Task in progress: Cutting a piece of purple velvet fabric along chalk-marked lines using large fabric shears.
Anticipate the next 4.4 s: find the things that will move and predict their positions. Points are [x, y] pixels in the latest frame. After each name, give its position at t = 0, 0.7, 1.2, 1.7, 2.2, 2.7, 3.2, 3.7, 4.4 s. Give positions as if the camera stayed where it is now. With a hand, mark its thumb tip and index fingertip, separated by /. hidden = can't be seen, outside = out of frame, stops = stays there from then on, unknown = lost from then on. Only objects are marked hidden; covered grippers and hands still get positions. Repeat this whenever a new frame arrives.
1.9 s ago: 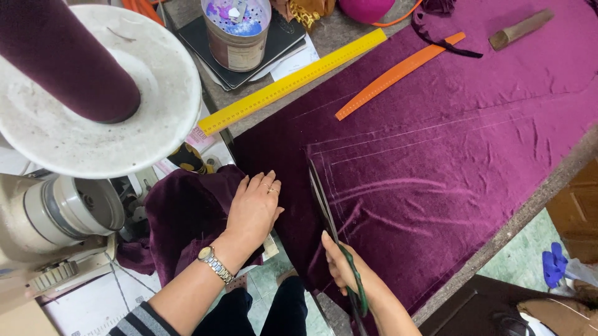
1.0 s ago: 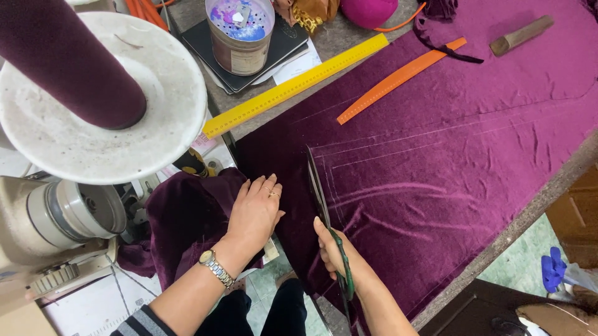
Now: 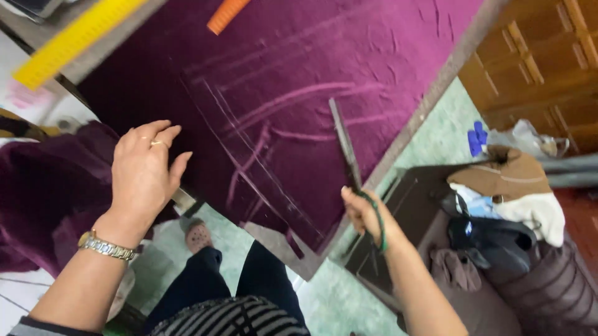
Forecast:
green-handled fabric shears: [355, 179] [393, 168] [336, 170] [357, 157] [383, 166] [384, 163] [383, 163] [383, 164] [388, 162]
large chalk-marked purple velvet fabric: [327, 75] [327, 75] [327, 75] [327, 75] [348, 88] [345, 88] [346, 87] [347, 87] [351, 92]
left hand: [190, 158]/[179, 132] [322, 251]/[316, 246] [330, 233]/[323, 225] [319, 258]/[315, 259] [331, 261]/[322, 255] [326, 255]/[322, 248] [327, 253]/[324, 248] [329, 248]/[327, 247] [333, 254]/[332, 253]
right hand: [341, 188]/[352, 214] [388, 189]/[396, 186] [336, 192]/[339, 186] [362, 178]/[362, 169] [392, 180]/[387, 174] [391, 179]/[386, 175] [390, 178]/[387, 174] [391, 179]/[387, 174] [396, 177]/[393, 174]

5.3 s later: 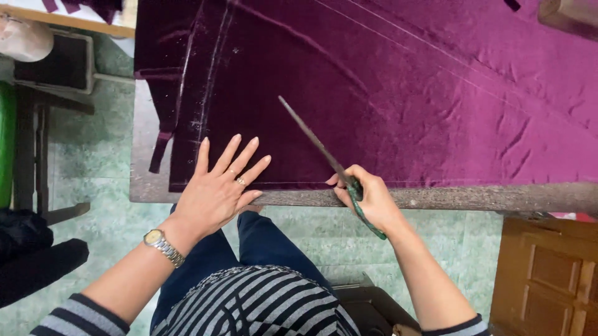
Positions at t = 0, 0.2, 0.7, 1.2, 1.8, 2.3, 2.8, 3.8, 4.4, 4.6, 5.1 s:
green-handled fabric shears: [337, 168] [343, 166] [397, 157] [370, 136] [280, 86] [282, 67] [303, 84] [323, 37] [278, 10] [272, 16] [265, 52]
large chalk-marked purple velvet fabric: [392, 89] [401, 88] [404, 88] outside stops
purple velvet offcuts: hidden hidden hidden hidden hidden hidden hidden outside outside [133, 34] [112, 25]
left hand: [262, 191]/[272, 156] [265, 193]/[276, 157] [323, 187]/[337, 157] [279, 174]/[280, 135] [208, 162]/[188, 116] [179, 113]/[182, 72] [239, 154]/[248, 104] [190, 32]/[175, 3] [125, 42]/[144, 83] [146, 57]/[137, 69] [114, 46]/[117, 55]
right hand: [335, 192]/[339, 187] [343, 191]/[346, 186] [384, 178]/[389, 173] [357, 160]/[360, 156] [273, 111]/[278, 109] [265, 89]/[271, 94] [286, 100]/[289, 103] [311, 56]/[322, 65] [282, 23]/[301, 33] [277, 26]/[291, 44] [280, 53]/[277, 80]

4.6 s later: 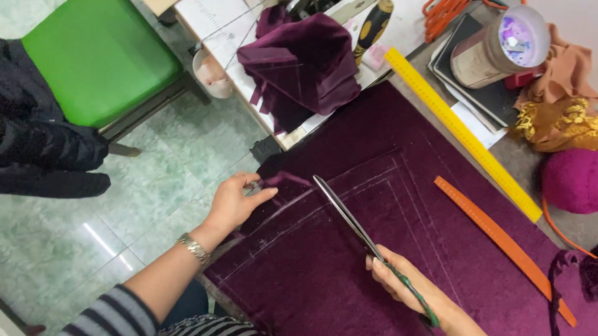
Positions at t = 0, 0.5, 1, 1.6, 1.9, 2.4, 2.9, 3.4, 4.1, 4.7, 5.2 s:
green-handled fabric shears: [373, 248] [349, 273] [322, 254] [318, 241] [345, 233] [372, 247] [382, 285] [383, 275] [378, 210] [396, 186] [403, 180]
purple velvet offcuts: [280, 179] [276, 176] [260, 201] [259, 195] [242, 167] [293, 77] [295, 173] [333, 135] [357, 125] [348, 132] [351, 130]
left hand: [274, 190]/[262, 180] [263, 177]/[260, 180] [262, 207]/[253, 200] [259, 205]/[256, 198] [249, 168]/[249, 165] [294, 72]/[311, 74] [297, 176]/[299, 148] [340, 127]/[332, 121] [369, 111]/[358, 104] [335, 138]/[325, 133] [339, 135]/[330, 129]
right hand: [370, 263]/[370, 275] [357, 294]/[340, 294] [328, 269]/[318, 278] [314, 253]/[329, 267] [327, 254]/[314, 234] [371, 268]/[360, 263] [369, 300]/[366, 323] [380, 283]/[358, 297] [409, 205]/[355, 206] [428, 177]/[379, 185] [421, 168]/[386, 182]

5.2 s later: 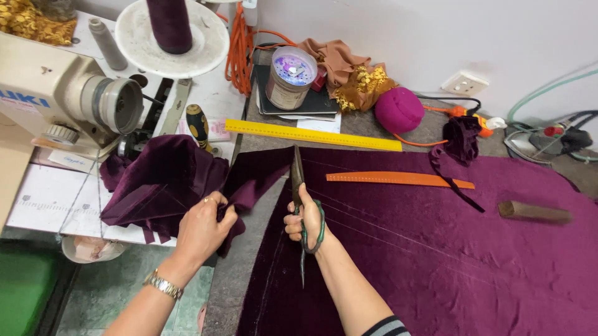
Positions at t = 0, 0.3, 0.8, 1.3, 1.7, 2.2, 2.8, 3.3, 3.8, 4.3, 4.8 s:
green-handled fabric shears: [300, 199] [322, 221] [458, 268] [566, 268] [552, 265] [538, 252] [529, 252] [491, 229] [492, 219] [479, 207] [479, 207]
purple velvet offcuts: [243, 189] [251, 187] [249, 164] [429, 90] [440, 119] stops
yellow straight ruler: [313, 135] [313, 135] [313, 135] [313, 135] [313, 135] [313, 135] [313, 135] [313, 135] [313, 135] [298, 132] [282, 131]
left hand: [232, 210]/[224, 209] [248, 192]/[242, 183] [263, 172]/[249, 164] [457, 95]/[456, 95] [442, 116]/[425, 113] [406, 181]/[397, 162] [309, 332]/[299, 317] outside outside/[256, 323] outside/[275, 328] outside
right hand: [303, 182]/[292, 208] [323, 199]/[309, 228] [414, 244]/[397, 267] [492, 258]/[476, 277] [492, 267]/[483, 284] [460, 254]/[461, 255] [429, 233]/[437, 220] [421, 212]/[428, 197] [423, 211]/[422, 190] [390, 158]/[387, 151] [351, 146]/[354, 137]

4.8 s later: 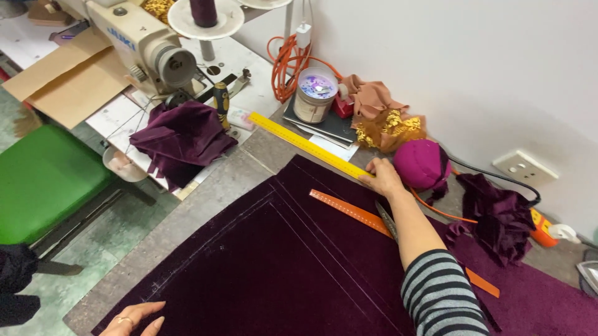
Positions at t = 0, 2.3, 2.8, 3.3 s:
yellow straight ruler: [313, 149] hidden [202, 178] [201, 177]
right hand: [360, 178]/[368, 172] [325, 92]/[325, 92] stops

